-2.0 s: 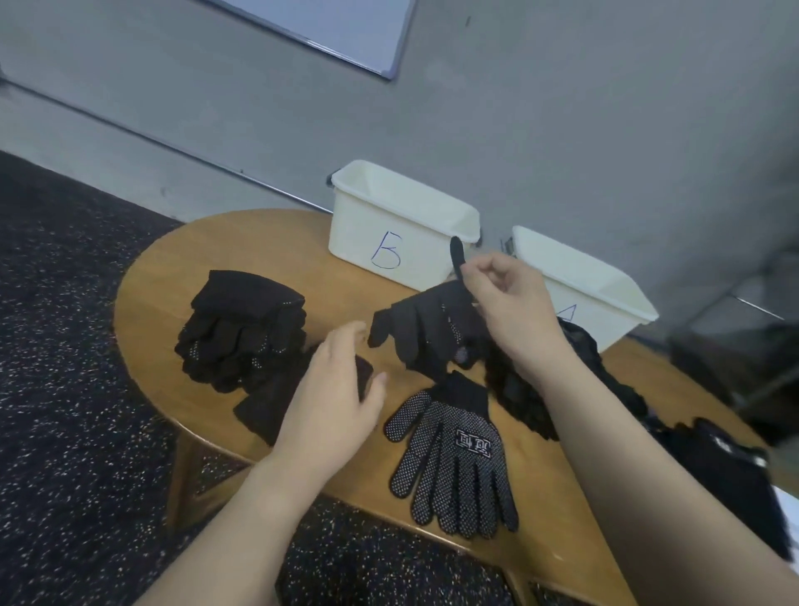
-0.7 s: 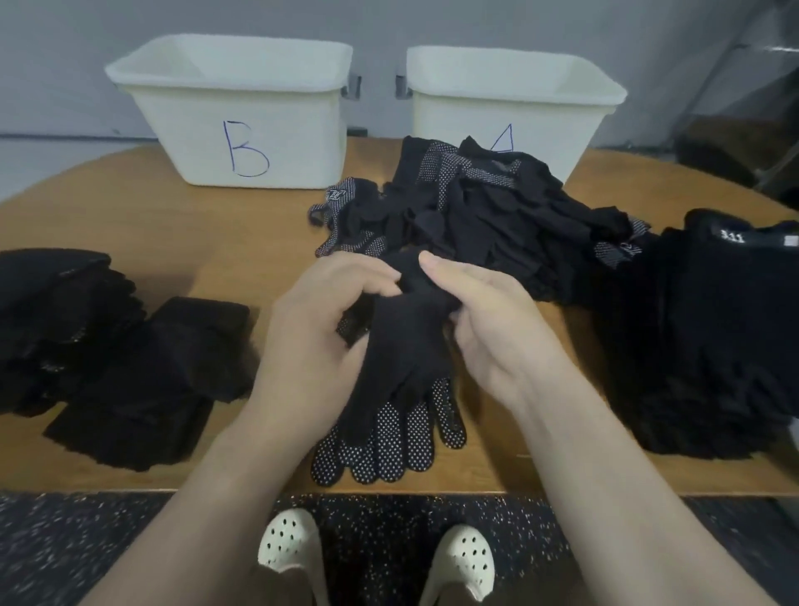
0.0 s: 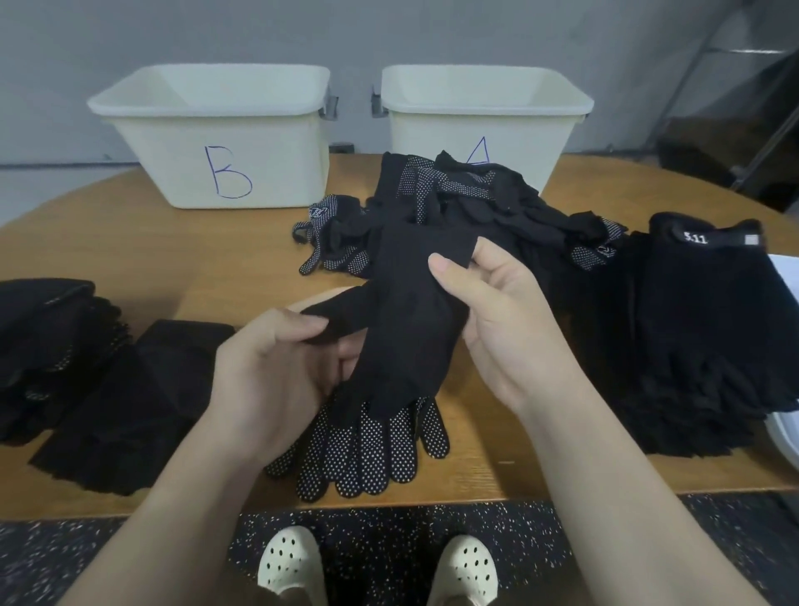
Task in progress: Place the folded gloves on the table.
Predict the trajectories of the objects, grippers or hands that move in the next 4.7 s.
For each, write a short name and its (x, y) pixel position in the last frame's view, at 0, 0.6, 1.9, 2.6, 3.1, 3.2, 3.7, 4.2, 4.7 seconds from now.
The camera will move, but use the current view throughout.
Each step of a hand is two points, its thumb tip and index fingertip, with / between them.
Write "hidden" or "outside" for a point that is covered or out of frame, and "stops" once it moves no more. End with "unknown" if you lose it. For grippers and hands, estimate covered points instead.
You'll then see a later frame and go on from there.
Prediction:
black glove with white grip dots: (406, 319) (372, 337) (370, 370) (375, 372) stops
left hand: (336, 322)/(386, 307) (318, 301)/(345, 289) (326, 312)/(323, 304) (338, 311)/(332, 304) (315, 326)/(323, 311) (317, 325)/(325, 311) (333, 307)/(338, 293) (338, 309)/(337, 287) (348, 306)/(339, 283)
right hand: (435, 267)/(421, 247) (394, 272)/(389, 297) (382, 302)/(408, 325) (394, 307)/(403, 329) (393, 314)/(402, 327) (394, 315)/(403, 328) (394, 306)/(405, 322) (396, 312)/(404, 316) (419, 359)/(427, 375)

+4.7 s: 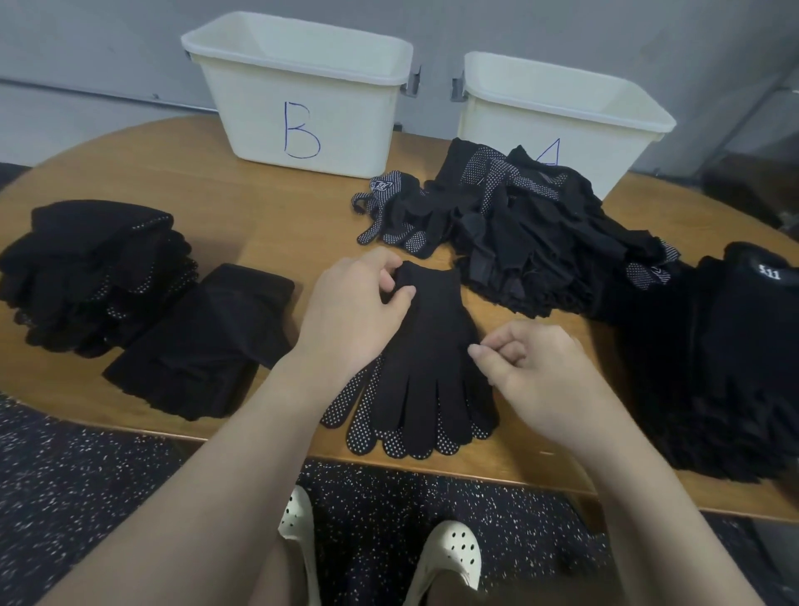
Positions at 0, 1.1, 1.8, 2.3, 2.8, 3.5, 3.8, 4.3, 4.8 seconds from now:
black glove with white grip dots: (424, 352) (392, 351) (387, 346) (404, 341) (410, 322) (421, 369) (417, 374) (406, 377) (404, 368)
left hand: (409, 281)/(401, 258) (393, 291)/(396, 275) (410, 278)/(408, 265) (402, 272)/(400, 271) (402, 243)/(398, 237) (397, 347)/(418, 327) (390, 403)/(409, 394) (402, 364)/(411, 322) (399, 387)/(368, 312)
right hand: (473, 344)/(479, 360) (397, 342)/(394, 299) (383, 368)/(357, 327) (357, 434)/(336, 365) (404, 384)/(364, 347) (486, 300)/(471, 314) (465, 311)/(453, 323) (410, 357)/(405, 295) (430, 358)/(437, 302)

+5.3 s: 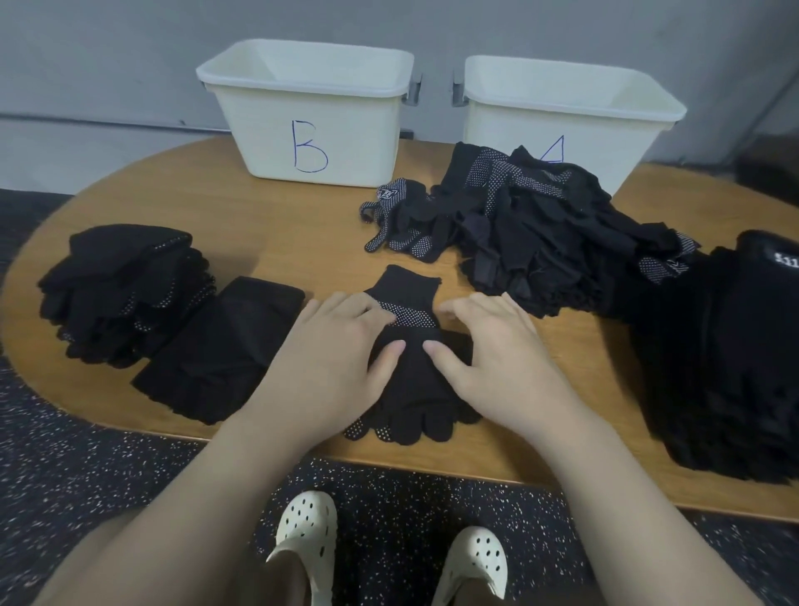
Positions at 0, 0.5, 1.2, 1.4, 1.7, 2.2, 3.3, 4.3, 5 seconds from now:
black glove with white grip dots: (412, 375) (414, 382) (380, 305) (335, 260) (203, 248) (99, 232) (118, 256) (125, 261) (125, 261)
left hand: (400, 342)/(391, 326) (400, 344)/(385, 335) (358, 302)/(358, 268) (307, 302)/(305, 251) (163, 272)/(160, 252) (44, 252)/(26, 229) (53, 247)/(71, 215) (114, 260)/(113, 209) (382, 310)/(365, 248)
right hand: (427, 336)/(435, 309) (414, 350)/(423, 332) (391, 301)/(396, 306) (346, 259)/(352, 255) (203, 236)/(198, 226) (81, 186)/(72, 171) (92, 241)/(83, 215) (211, 255)/(224, 228) (395, 210)/(396, 183)

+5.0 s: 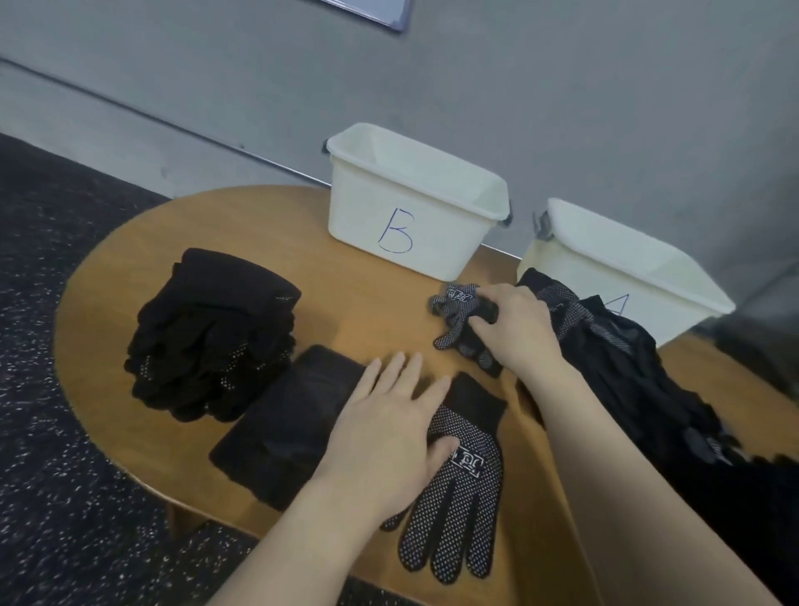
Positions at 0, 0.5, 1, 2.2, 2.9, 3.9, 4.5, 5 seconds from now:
black glove with white grip dots: (464, 322) (464, 314) (506, 306) (494, 438) (530, 437) (468, 422) (501, 480) (549, 488)
left hand: (464, 428)/(455, 357) (461, 420)/(450, 363) (455, 363)/(471, 355) (488, 398)/(499, 379) (495, 394)/(497, 354) (443, 389)/(473, 385) (475, 439)/(473, 479) (493, 431)/(481, 496)
right hand: (471, 318)/(475, 291) (479, 280)/(468, 276) (552, 274)/(523, 264) (526, 398)/(482, 411) (542, 371)/(550, 397) (496, 393)/(529, 436) (529, 426)/(582, 482) (612, 447)/(590, 476)

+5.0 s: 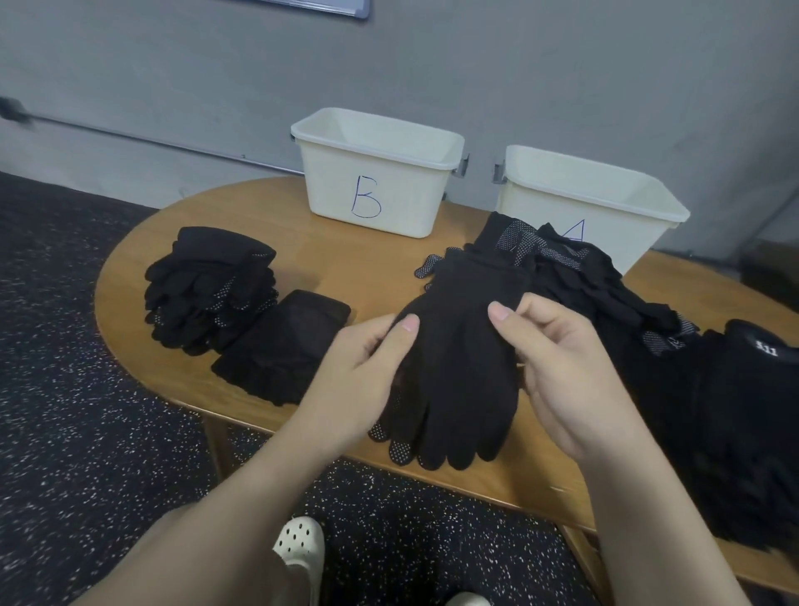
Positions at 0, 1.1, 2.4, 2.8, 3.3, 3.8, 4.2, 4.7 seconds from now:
black glove with white grip dots: (459, 356) (432, 375) (428, 380) (429, 379) (429, 379) (440, 380) (431, 369) (434, 368)
left hand: (411, 319)/(408, 370) (392, 338)/(390, 349) (378, 347)/(376, 356) (384, 347)/(380, 353) (381, 346)/(376, 337) (423, 352)/(433, 318) (423, 344)/(413, 312) (431, 367)/(431, 322)
right hand: (490, 308)/(496, 345) (460, 335)/(478, 357) (462, 326)/(473, 348) (470, 325)/(480, 342) (465, 327)/(477, 338) (465, 350)/(470, 348) (461, 430)/(455, 407) (472, 416)/(459, 414)

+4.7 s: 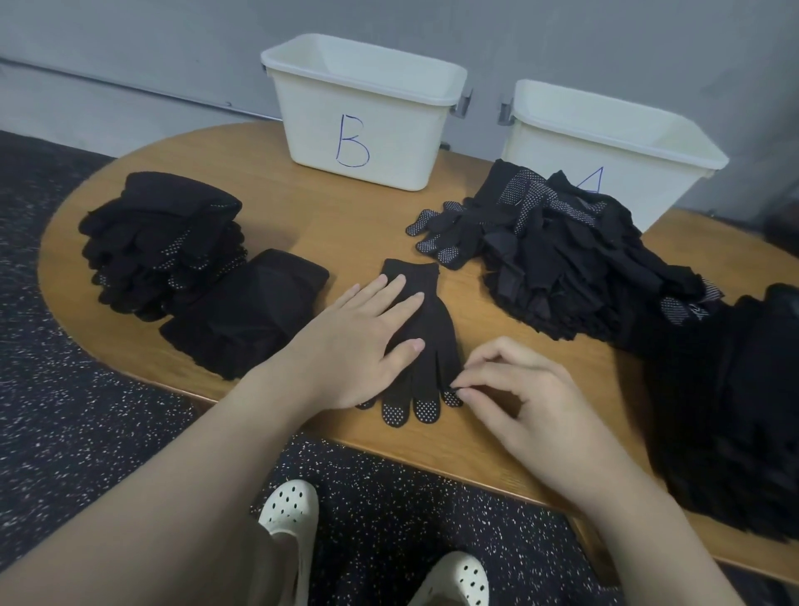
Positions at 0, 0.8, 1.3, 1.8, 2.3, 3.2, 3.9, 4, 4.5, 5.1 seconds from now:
black glove with white grip dots: (422, 337) (421, 339) (419, 339) (422, 340) (420, 335) (393, 344) (426, 353) (428, 350) (417, 360) (402, 353)
left hand: (419, 337)/(421, 286) (407, 323)/(429, 294) (406, 323)/(431, 290) (415, 328)/(431, 291) (403, 318)/(421, 288) (383, 320)/(390, 287) (411, 328)/(424, 303) (420, 342)/(427, 295) (377, 320)/(386, 298) (369, 326)/(374, 281)
right hand: (461, 392)/(448, 389) (429, 413)/(421, 384) (433, 404)/(422, 404) (431, 419)/(426, 414) (406, 404)/(401, 402) (403, 333)/(407, 293) (441, 367)/(461, 310) (446, 365)/(467, 305) (450, 353)/(453, 304) (395, 357)/(440, 304)

